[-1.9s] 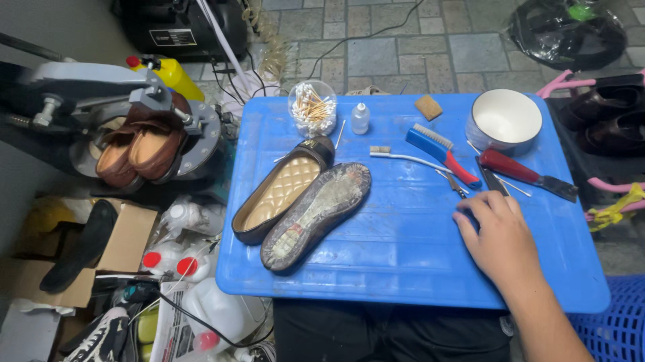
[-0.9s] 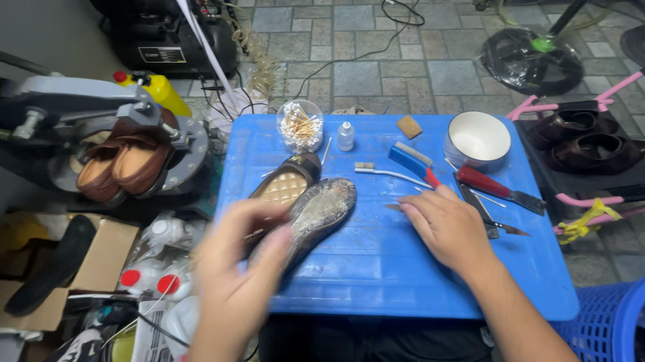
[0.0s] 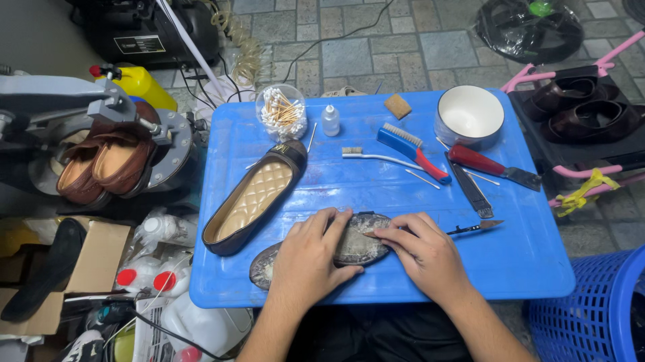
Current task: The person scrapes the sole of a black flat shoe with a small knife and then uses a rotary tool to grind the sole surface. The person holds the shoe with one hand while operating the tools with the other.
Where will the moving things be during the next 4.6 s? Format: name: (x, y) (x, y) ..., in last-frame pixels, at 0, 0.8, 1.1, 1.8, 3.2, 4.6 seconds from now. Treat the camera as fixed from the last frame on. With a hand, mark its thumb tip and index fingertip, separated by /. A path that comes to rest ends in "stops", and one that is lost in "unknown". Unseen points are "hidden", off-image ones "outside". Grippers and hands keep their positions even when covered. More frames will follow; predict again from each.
small black two-bladed snips (scraping knife): (443, 233) (436, 249) (444, 243) (439, 234) (438, 267) (440, 246)
left hand: (357, 274)/(347, 209) (358, 279)/(348, 213) (356, 282)/(350, 213) (358, 285)/(353, 217) (345, 287)/(365, 221) (356, 286)/(365, 218)
right hand: (385, 243)/(378, 230) (383, 246)/(377, 230) (388, 246)/(380, 230) (379, 245)/(374, 228) (392, 255)/(393, 245) (384, 239)/(385, 239)

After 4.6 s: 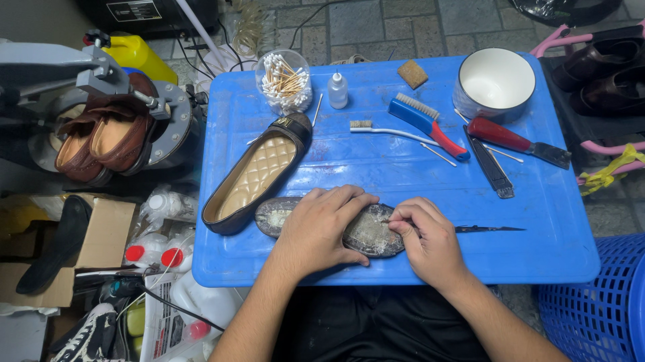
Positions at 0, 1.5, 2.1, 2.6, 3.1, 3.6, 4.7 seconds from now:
small black two-bladed snips (scraping knife): (456, 228) (461, 220) (454, 221) (454, 223) (526, 249) (501, 227) (501, 227)
left hand: (365, 269)/(375, 198) (362, 270)/(373, 198) (363, 269)/(373, 198) (364, 271)/(374, 198) (368, 238)/(387, 211) (378, 212)/(387, 202) (368, 206)/(370, 196)
right hand: (395, 220)/(395, 220) (396, 222)/(396, 218) (390, 221)/(391, 218) (392, 216)/(392, 216) (442, 219)/(444, 212) (394, 232)/(404, 195) (390, 195)/(382, 177)

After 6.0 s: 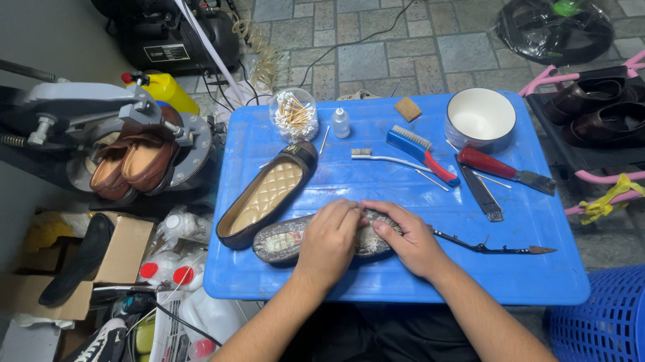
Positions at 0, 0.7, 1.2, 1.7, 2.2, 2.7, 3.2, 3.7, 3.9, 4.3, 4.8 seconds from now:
black flat shoe with worn, stripped sole: (300, 239) (344, 238) (347, 245) (354, 239) (326, 237) (323, 243) (307, 238) stops
small black two-bladed snips (scraping knife): (480, 247) (480, 247) (480, 247) (484, 236) (472, 215) (450, 216) (437, 223) (413, 233) (406, 223) (413, 221) (404, 227)
left hand: (363, 221)/(360, 213) (360, 223)/(360, 212) (352, 224)/(356, 215) (362, 219)/(356, 211) (367, 227)/(360, 220) (366, 254)/(367, 245) (418, 300)/(403, 263) (404, 265)/(401, 252) (353, 226)/(356, 219) (367, 228)/(371, 220) (376, 223)/(380, 219)
right hand: (376, 224)/(365, 203) (375, 226)/(367, 203) (373, 233)/(366, 204) (465, 242)/(469, 232) (481, 230)/(472, 220) (449, 227)/(449, 211) (433, 212)/(432, 185) (427, 212)/(436, 184) (461, 209)/(441, 196) (425, 221)/(437, 211) (411, 239)/(417, 234)

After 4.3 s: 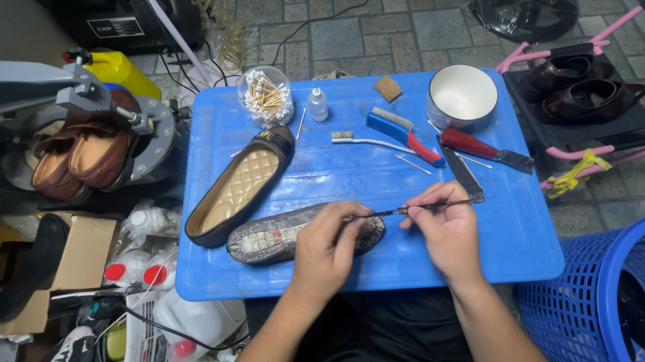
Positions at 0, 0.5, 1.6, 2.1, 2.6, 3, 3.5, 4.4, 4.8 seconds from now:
black flat shoe with worn, stripped sole: (294, 233) (294, 233) (294, 233) (294, 233) (294, 233) (294, 233) (322, 233) (306, 242) (305, 243)
small black two-bladed snips (scraping knife): (402, 210) (393, 217) (390, 223) (384, 217) (384, 217) (381, 218) (401, 214) (378, 223) (376, 221)
left hand: (355, 219)/(359, 210) (363, 213)/(367, 209) (360, 213)/(364, 207) (363, 221)/(372, 209) (366, 223)/(376, 210) (371, 213)/(370, 211) (349, 220)/(347, 200) (352, 213)/(349, 209) (353, 210)/(350, 206)
right hand: (412, 208)/(424, 198) (399, 228)/(404, 223) (403, 234)/(399, 224) (401, 215)/(393, 208) (391, 212)/(389, 206) (387, 219)/(386, 210) (396, 225)/(398, 221) (365, 229)/(365, 213) (360, 225)/(363, 212)

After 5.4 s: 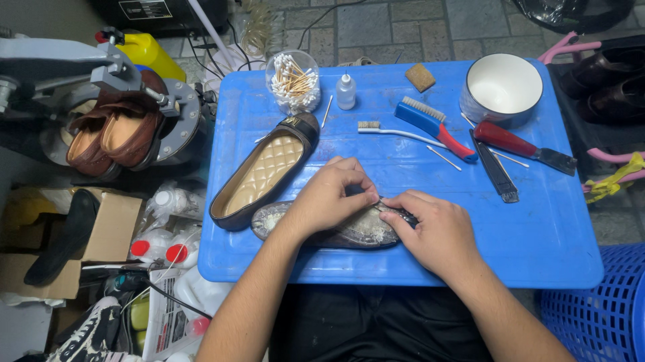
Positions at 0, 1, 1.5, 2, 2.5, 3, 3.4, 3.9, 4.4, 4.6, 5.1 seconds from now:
small black two-bladed snips (scraping knife): (401, 213) (400, 213) (403, 212) (398, 211) (396, 211) (394, 212) (396, 212) (392, 212) (394, 214) (397, 214) (426, 208)
left hand: (376, 201)/(371, 197) (375, 199)/(369, 196) (372, 198)/(367, 195) (375, 201)/(369, 198) (374, 202)/(369, 198) (372, 202)/(369, 198) (373, 201)/(368, 198) (374, 202)/(369, 199) (374, 202)/(369, 199) (373, 200)/(368, 197) (377, 222)/(374, 210)
right hand: (383, 216)/(388, 206) (382, 216)/(386, 203) (393, 218)/(397, 205) (388, 217)/(393, 205) (385, 218)/(391, 206) (385, 216)/(389, 206) (386, 216)/(391, 206) (382, 217)/(388, 205) (383, 217)/(387, 206) (385, 218)/(391, 208) (393, 212)/(392, 188)

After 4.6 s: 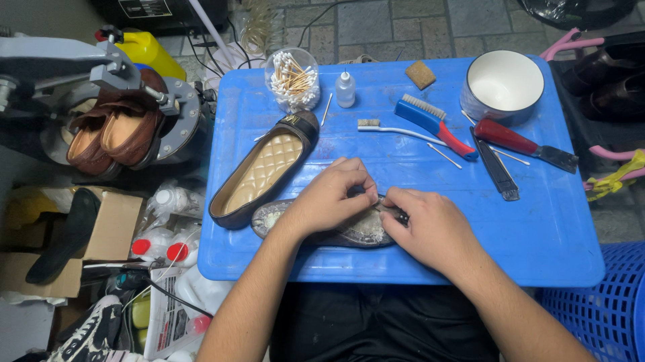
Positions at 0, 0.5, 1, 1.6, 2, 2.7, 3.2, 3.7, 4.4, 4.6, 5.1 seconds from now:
black flat shoe with worn, stripped sole: (329, 231) (318, 225) (354, 213) (350, 196) (363, 188) (358, 191) (357, 193) (355, 192) (379, 204) (380, 204) (338, 199)
small black two-bladed snips (scraping knife): (397, 213) (426, 207) (443, 220) (429, 202) (436, 186) (433, 192) (439, 194) (441, 186) (440, 198) (440, 202) (439, 210)
left hand: (373, 200)/(368, 196) (377, 221)/(374, 209) (408, 250)/(397, 240) (403, 210)/(401, 218) (397, 227)/(385, 234) (340, 229)/(319, 219) (256, 193)/(235, 181) (275, 200)/(256, 179) (399, 201)/(400, 177) (403, 206)/(401, 180) (406, 198)/(405, 186)
right hand: (385, 218)/(391, 207) (393, 211)/(392, 187) (421, 225)/(417, 205) (410, 201)/(410, 182) (414, 187)/(413, 171) (412, 185)/(413, 169) (416, 188)/(422, 177) (422, 185)/(433, 164) (418, 207)/(416, 189) (413, 208)/(412, 191) (426, 213)/(428, 196)

